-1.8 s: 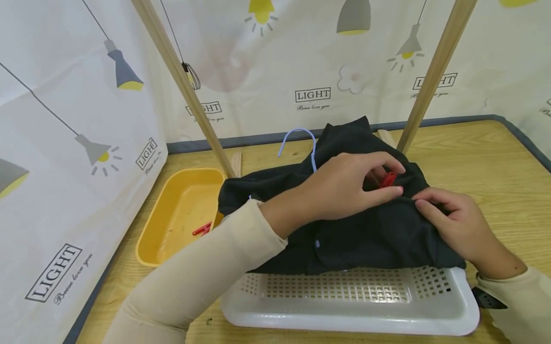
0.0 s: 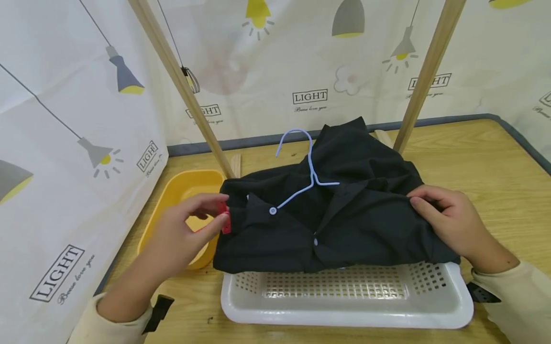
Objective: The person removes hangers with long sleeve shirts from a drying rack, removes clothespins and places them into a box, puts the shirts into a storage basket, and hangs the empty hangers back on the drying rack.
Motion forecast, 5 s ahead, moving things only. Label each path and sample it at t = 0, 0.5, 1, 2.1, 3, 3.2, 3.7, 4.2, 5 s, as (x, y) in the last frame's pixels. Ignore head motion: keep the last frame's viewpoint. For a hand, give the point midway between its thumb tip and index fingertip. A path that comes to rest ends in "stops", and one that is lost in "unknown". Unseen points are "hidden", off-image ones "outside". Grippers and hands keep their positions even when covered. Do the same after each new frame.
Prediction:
red clothespin: (226, 220) (189, 215) (183, 236) (188, 241) (187, 246) stops
left hand: (232, 206) (202, 214) (199, 235) (205, 239) (260, 207) (268, 209) (274, 214) (271, 218) (267, 220)

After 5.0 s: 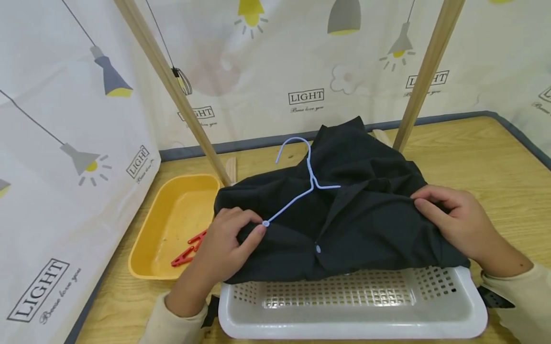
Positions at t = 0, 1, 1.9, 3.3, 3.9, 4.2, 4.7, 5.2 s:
light blue wire hanger: (313, 183) (317, 184) (316, 185) (320, 178) (321, 177) (322, 179) (324, 180) (326, 183)
left hand: (266, 225) (267, 229) (260, 230) (243, 224) (240, 223) stops
right hand: (406, 200) (397, 208) (397, 207) (402, 202) (402, 202) (402, 204) (401, 209) (399, 212)

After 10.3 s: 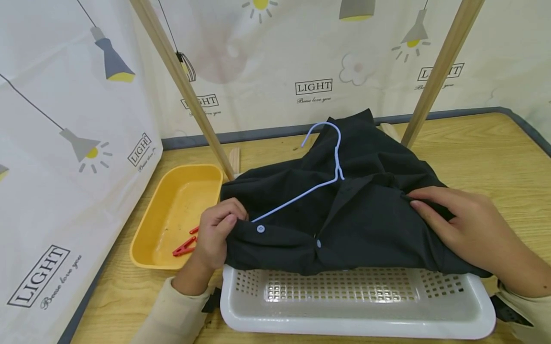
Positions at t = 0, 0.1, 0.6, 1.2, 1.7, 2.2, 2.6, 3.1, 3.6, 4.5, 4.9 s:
light blue wire hanger: (338, 174) (338, 174) (338, 175) (340, 173) (342, 169) (344, 166) (346, 163) stops
left hand: (243, 217) (242, 217) (236, 219) (227, 221) (223, 221) (227, 216) (231, 213) (241, 213) (249, 213) stops
right hand: (405, 203) (405, 203) (405, 202) (406, 199) (407, 198) (409, 196) stops

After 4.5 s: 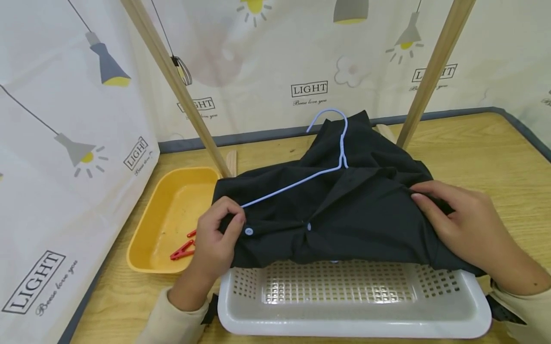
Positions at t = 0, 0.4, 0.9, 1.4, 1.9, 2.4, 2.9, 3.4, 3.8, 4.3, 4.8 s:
left hand: (245, 214) (246, 214) (248, 209) (250, 203) (253, 206) (246, 202) (237, 201) (237, 199) (245, 204) (254, 203) (265, 210)

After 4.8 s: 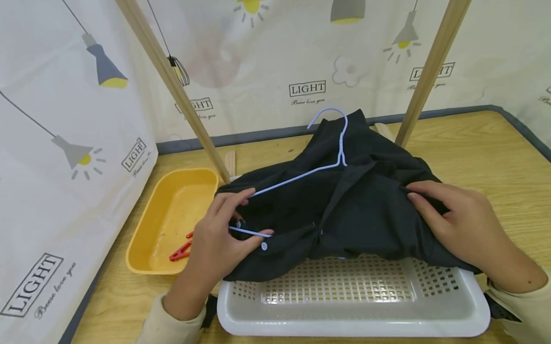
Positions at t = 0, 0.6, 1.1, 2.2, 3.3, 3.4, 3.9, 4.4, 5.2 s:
light blue wire hanger: (341, 160) (341, 159) (341, 160) (333, 171) (332, 172) (330, 172) (327, 171) (324, 172) (326, 168)
left hand: (265, 210) (267, 213) (269, 213) (275, 227) (271, 225) (269, 225) (267, 223) (264, 221) (269, 223)

